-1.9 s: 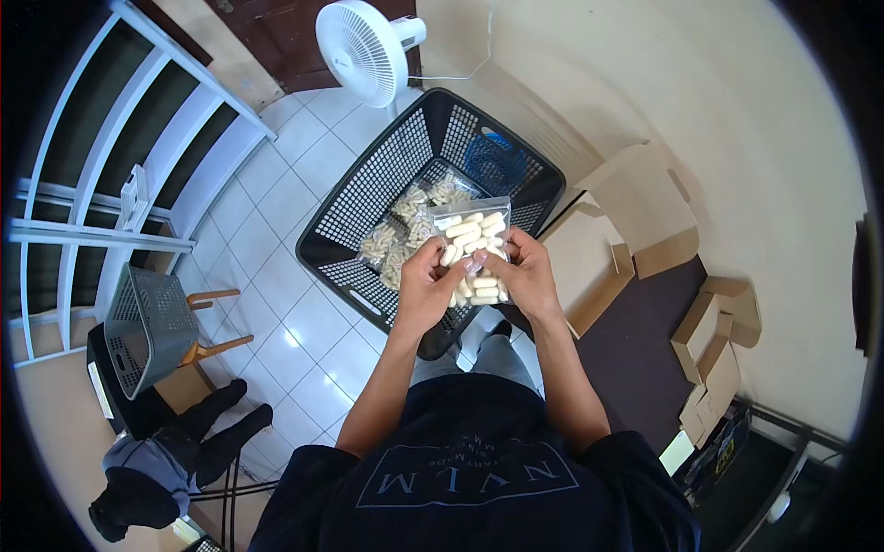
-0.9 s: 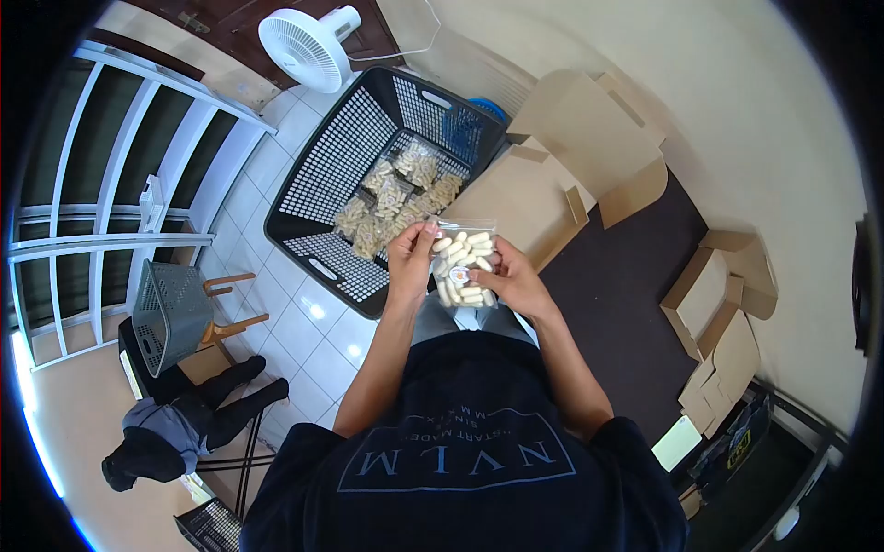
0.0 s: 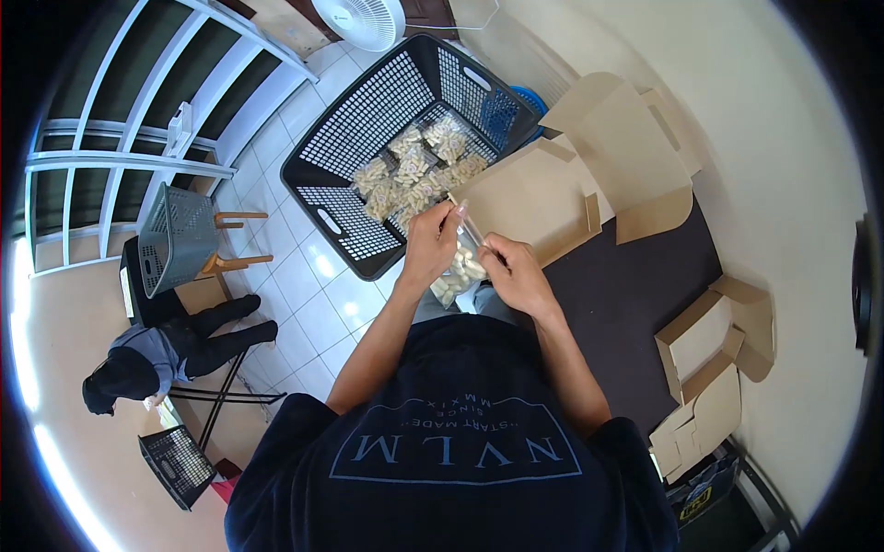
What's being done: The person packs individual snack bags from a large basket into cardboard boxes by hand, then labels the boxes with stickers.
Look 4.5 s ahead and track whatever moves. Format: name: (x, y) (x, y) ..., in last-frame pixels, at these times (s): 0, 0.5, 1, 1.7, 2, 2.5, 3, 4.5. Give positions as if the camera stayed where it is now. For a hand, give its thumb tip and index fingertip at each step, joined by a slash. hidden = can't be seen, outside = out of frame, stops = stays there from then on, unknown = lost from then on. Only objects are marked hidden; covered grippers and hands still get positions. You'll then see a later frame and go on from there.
clear bag of white snacks: (460, 264) (510, 216) (505, 213) (492, 249) (515, 216) (491, 221) (475, 205) hidden
left hand: (459, 211)/(454, 222) (445, 190)/(446, 192) (463, 211)/(457, 202) (487, 218)/(488, 212) (437, 213)/(436, 206) (471, 246)/(452, 215) (401, 212)/(402, 201) (373, 153)/(366, 140)
right hand: (485, 253)/(487, 259) (535, 209)/(530, 209) (526, 223)/(529, 204) (499, 217)/(492, 218) (516, 188)/(515, 193) (495, 222)/(507, 201) (486, 210)/(493, 195) (410, 179)/(423, 177)

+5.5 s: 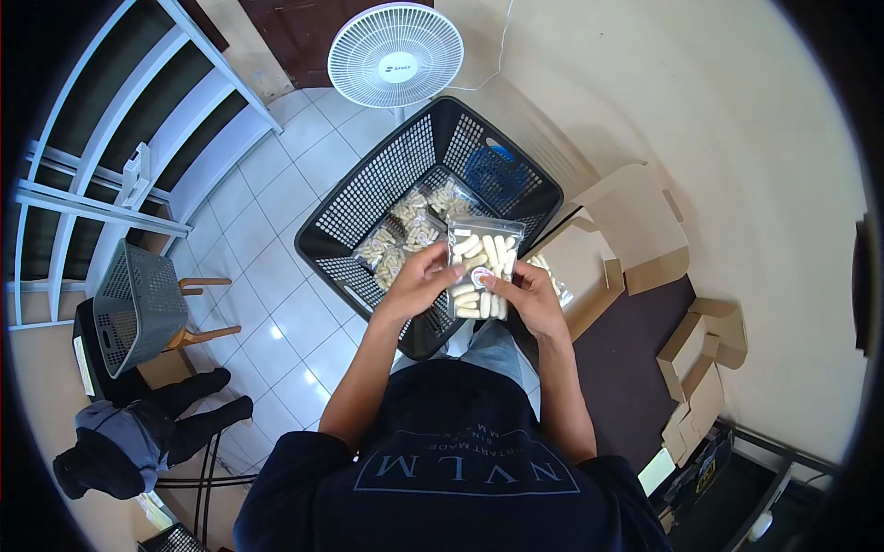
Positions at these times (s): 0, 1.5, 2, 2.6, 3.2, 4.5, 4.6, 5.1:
clear bag of white snacks: (482, 269) (483, 312) (511, 339) (568, 330) (566, 326) (561, 305) stops
left hand: (464, 266)/(467, 250) (477, 267)/(477, 279) (517, 300)/(506, 312) (564, 286)/(562, 287) (571, 338)/(560, 316) (390, 248)/(392, 245) (385, 245)/(385, 243) (397, 269)/(383, 264)
right hand: (488, 280)/(483, 267) (504, 295)/(508, 292) (530, 317)/(529, 322) (591, 319)/(599, 298) (586, 318)/(583, 303) (565, 308)/(571, 298) (564, 309)/(571, 299) (574, 313)/(585, 310)

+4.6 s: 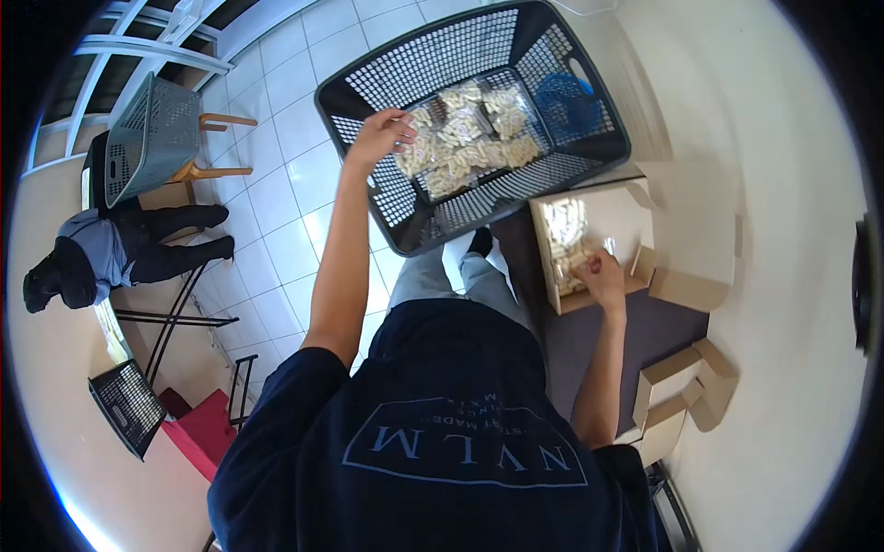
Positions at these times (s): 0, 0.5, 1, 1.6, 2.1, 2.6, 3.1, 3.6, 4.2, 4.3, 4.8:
clear bag of white snacks: hidden (424, 151) (445, 136) (587, 240) (607, 298) (524, 305) (504, 299) (566, 245) (612, 253) (629, 248) (612, 237)
left hand: (408, 119)/(411, 118) (422, 153)/(410, 143) (446, 140)/(436, 126) (566, 262)/(579, 205) (629, 264)/(633, 249) (570, 276)/(561, 277) (554, 258)/(542, 260) (546, 184)/(553, 194) (569, 269)/(573, 242) (533, 212)/(533, 200) (448, 147)/(442, 146)
right hand: (577, 272)/(590, 265) (586, 283)/(599, 286) (544, 244)/(555, 249) (601, 234)/(613, 221) (623, 301)/(638, 284) (571, 300)/(564, 295) (552, 298)/(547, 307) (594, 294)/(607, 275) (622, 279)/(629, 264) (635, 270)/(642, 257) (613, 254)/(629, 232)

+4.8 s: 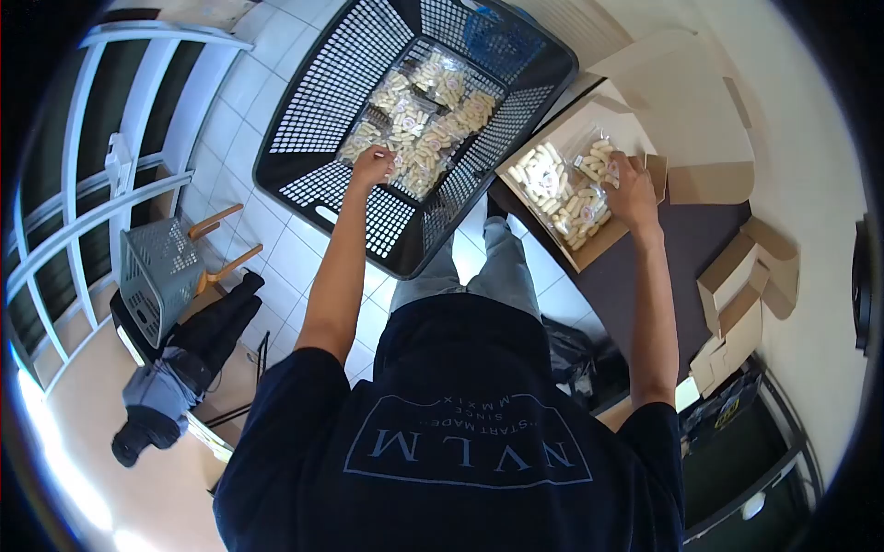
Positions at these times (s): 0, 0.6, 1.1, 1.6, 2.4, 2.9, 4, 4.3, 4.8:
clear bag of white snacks: hidden (413, 114) (405, 115) (505, 206) (549, 248) (537, 294) (472, 221) (536, 186) (584, 176)
left hand: (396, 154)/(392, 155) (422, 131)/(392, 109) (408, 115)/(403, 108) (495, 198)/(491, 180) (526, 191)/(533, 197) (563, 249)/(551, 254) (406, 175)/(427, 187) (458, 171)/(472, 176) (532, 207)/(540, 209)
right hand: (610, 182)/(616, 149) (620, 255)/(629, 244) (596, 225)/(598, 210) (508, 211)/(506, 188) (558, 263)/(554, 244) (560, 260)/(554, 260) (629, 197)/(623, 182) (602, 194)/(611, 166) (636, 181)/(636, 166)

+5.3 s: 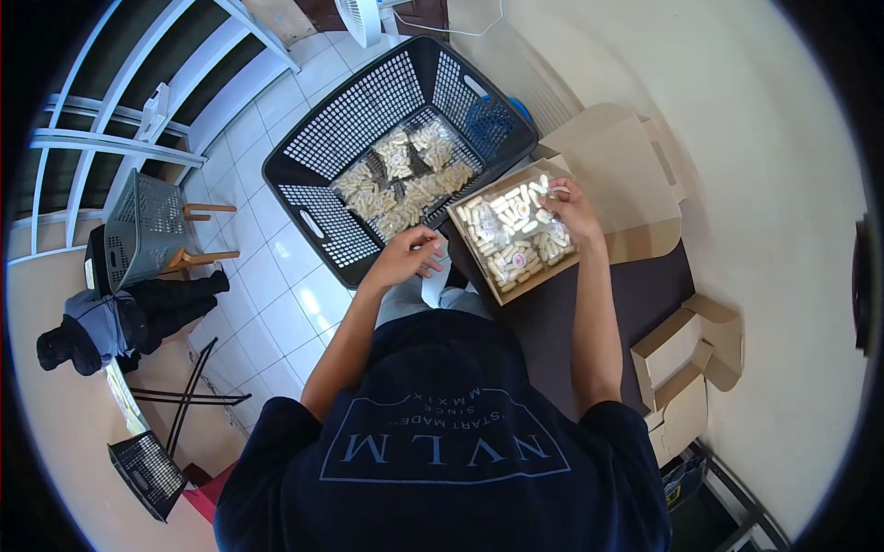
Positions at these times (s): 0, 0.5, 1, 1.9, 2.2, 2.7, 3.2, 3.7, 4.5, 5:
clear bag of white snacks: (424, 192) (424, 192) (424, 192) (421, 188) (397, 147) (404, 233) (474, 225) (459, 239) (442, 280) (477, 285)
left hand: (437, 241)/(439, 244) (393, 238)/(396, 240) (342, 190)/(347, 194) (423, 180)/(426, 179) (387, 133)/(391, 135) (406, 180)/(414, 188) (447, 179)/(449, 185) (445, 185)/(448, 192) (450, 244)/(447, 243) (482, 253)/(482, 240)
right hand: (539, 199)/(546, 188) (503, 199)/(529, 180) (494, 200)/(519, 180) (504, 261)/(515, 259) (458, 188)/(477, 177) (418, 195)/(416, 202) (471, 217)/(484, 210) (449, 256)/(469, 231) (469, 282)/(475, 287) (498, 279)/(498, 258)

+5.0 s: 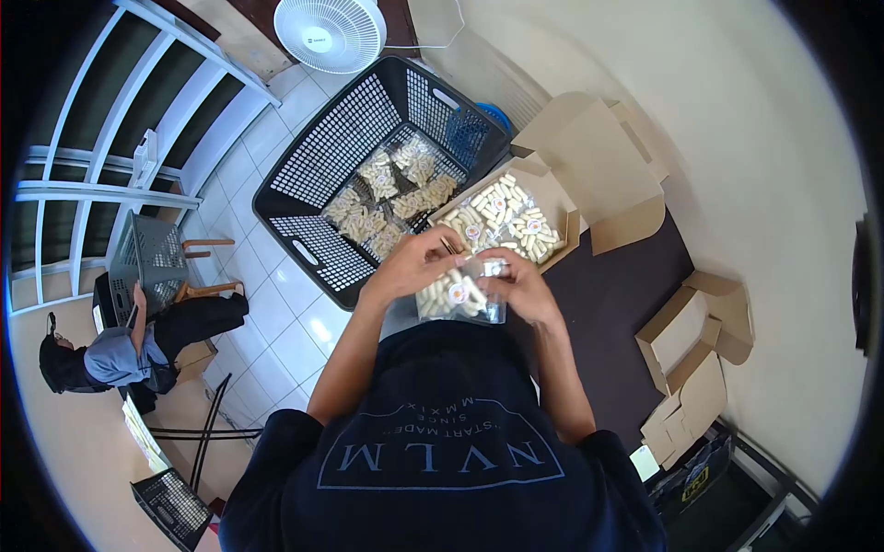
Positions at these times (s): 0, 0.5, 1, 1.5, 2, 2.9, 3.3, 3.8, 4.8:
clear bag of white snacks: (461, 291) (481, 240) (474, 234) (483, 240) (484, 245) (483, 244) (484, 245) (495, 253) (495, 253)
clear bag of white snacks: (378, 175) (378, 175) (378, 175) (378, 175) (378, 175) (378, 175) (378, 175) (381, 174) (397, 220)
left hand: (460, 260)/(460, 246) (401, 246)/(396, 232) (384, 253)/(380, 242) (432, 235)/(426, 220) (468, 227)/(464, 214) (348, 235)/(350, 231) (336, 210)/(338, 208) (370, 178)/(358, 171) (384, 253)/(384, 245)
right hand: (481, 283)/(479, 263) (491, 244)/(501, 227) (461, 228)/(471, 207) (488, 213)/(492, 208) (478, 236)/(478, 222) (463, 241)/(472, 224) (459, 237)/(467, 229) (472, 278)/(480, 285) (414, 202)/(423, 197)

